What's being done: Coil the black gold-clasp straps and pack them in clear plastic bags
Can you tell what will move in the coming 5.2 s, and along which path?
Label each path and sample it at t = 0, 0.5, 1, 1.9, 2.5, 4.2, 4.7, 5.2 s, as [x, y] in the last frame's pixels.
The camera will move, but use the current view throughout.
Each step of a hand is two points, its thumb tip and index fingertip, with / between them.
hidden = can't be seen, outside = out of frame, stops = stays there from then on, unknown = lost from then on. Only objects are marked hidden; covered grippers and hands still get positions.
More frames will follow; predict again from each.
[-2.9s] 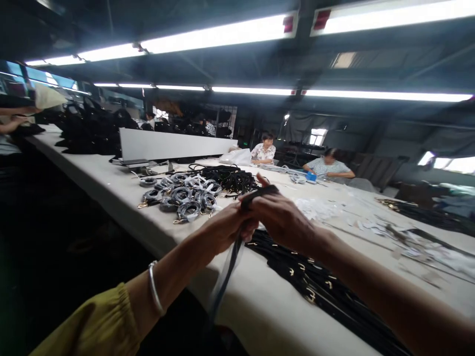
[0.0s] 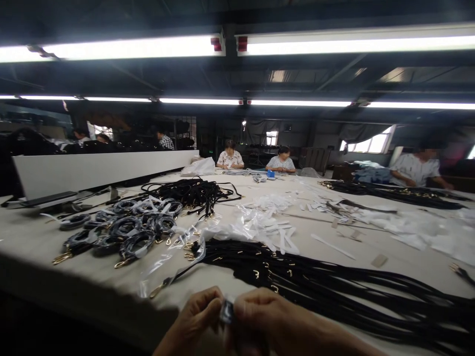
black strap in clear plastic sleeve: [228, 312] [238, 271] [230, 343] [241, 281] [248, 304] hidden hidden hidden
left hand: [224, 297]/[219, 318] [236, 321]/[233, 322] [230, 319]/[220, 347] [236, 325]/[239, 310] [235, 319]/[240, 304] unknown
right hand: [230, 303]/[232, 349] [233, 295]/[229, 297] [231, 313]/outside [236, 298]/[232, 301] [242, 343]/[248, 336] [265, 235]/[263, 235] [267, 244]/[269, 240] [283, 239]/[285, 235]

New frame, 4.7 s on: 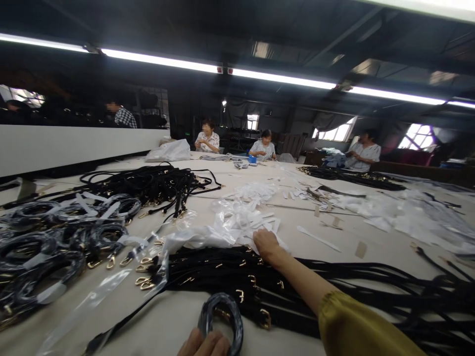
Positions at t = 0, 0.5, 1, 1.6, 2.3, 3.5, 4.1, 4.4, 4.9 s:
black strap in clear plastic sleeve: hidden hidden [211, 321] outside [223, 353] [205, 333] [203, 323] [204, 323] [207, 323]
white tie strip: hidden [272, 228] [285, 248] [223, 348] [204, 336] [208, 328] [209, 330] [213, 332] [214, 339]
right hand: [252, 245]/[254, 239] [271, 238]/[272, 232] [288, 248]/[287, 249] [240, 351]/[237, 348] outside/[230, 355] [209, 345]/[219, 351] [212, 340]/[214, 351] [217, 349]/[219, 330] [213, 344]/[214, 350]

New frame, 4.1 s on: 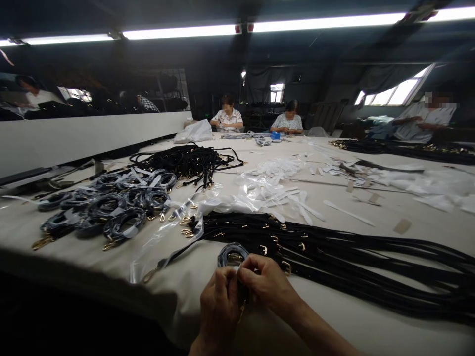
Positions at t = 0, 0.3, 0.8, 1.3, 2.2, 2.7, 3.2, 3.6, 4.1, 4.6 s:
black strap in clear plastic sleeve: [233, 262] [234, 262] [237, 260] [268, 287] [259, 315] [269, 318] [186, 276] [122, 226] stops
white tie strip: [237, 269] [241, 270] [242, 273] [255, 260] [250, 276] [260, 285] [181, 253] [129, 231] stops
black gold-clasp strap: hidden hidden hidden hidden hidden hidden hidden [283, 261] [276, 262] [286, 281]
long clear plastic sleeve: [150, 245] [150, 245] [150, 245] [150, 245] [150, 245] [150, 245] [150, 245] [176, 221] [178, 213] [184, 226]
left hand: [231, 275]/[235, 276] [234, 277]/[238, 279] [237, 281]/[243, 285] [260, 304]/[260, 308] [256, 315]/[261, 330] unknown
right hand: [241, 272]/[242, 279] [245, 278]/[246, 268] [242, 274]/[243, 278] [241, 253]/[247, 260] [247, 278]/[251, 290] [257, 277]/[260, 288] [228, 249]/[232, 259] [279, 252]/[279, 254] [272, 268]/[266, 264] [294, 291]/[284, 281]

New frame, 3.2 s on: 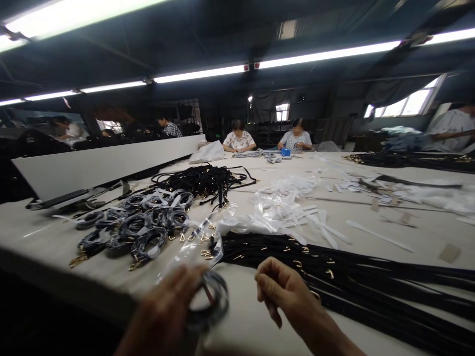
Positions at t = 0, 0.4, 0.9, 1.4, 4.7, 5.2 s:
black strap in clear plastic sleeve: [206, 301] [148, 244] stops
white tie strip: [201, 274] [153, 249] stops
black gold-clasp strap: hidden [309, 288] [300, 290] [314, 314] [307, 280] [307, 296]
long clear plastic sleeve: [178, 255] [198, 239] [200, 231] [208, 245] hidden hidden
left hand: [192, 288]/[209, 268] [202, 248]/[199, 235] [203, 234]/[198, 243] [213, 255]/[209, 255] unknown
right hand: [254, 270]/[257, 282] [304, 277]/[304, 280] [297, 296]/[289, 291] [325, 326]/[312, 313] [298, 300]/[305, 307] unknown

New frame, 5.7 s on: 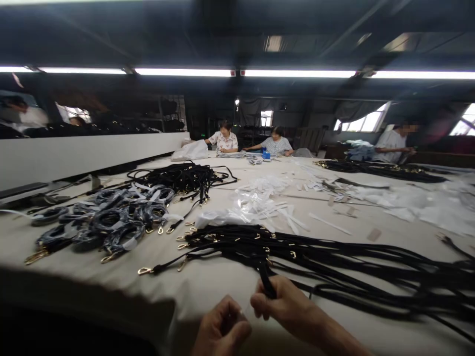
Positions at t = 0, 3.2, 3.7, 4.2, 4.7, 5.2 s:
black gold-clasp strap: [266, 283] [256, 344] [243, 353] outside outside outside
long clear plastic sleeve: [242, 314] [240, 346] [243, 332] outside outside outside
left hand: [249, 323]/[237, 334] [247, 331]/outside [246, 354]/[241, 355] outside outside outside
right hand: [254, 307]/[258, 322] [274, 343]/[270, 352] [240, 326]/outside [217, 353]/outside outside outside

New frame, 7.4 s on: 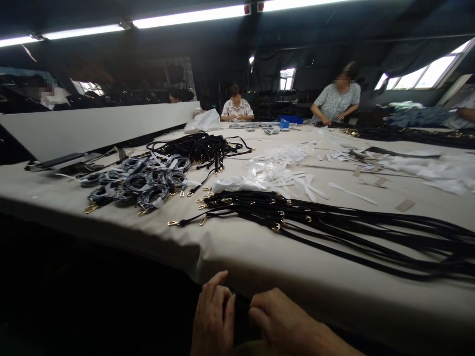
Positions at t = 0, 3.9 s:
black gold-clasp strap: [243, 311] [307, 108]
right hand: [252, 313]/[254, 331] [415, 17]/[388, 11]

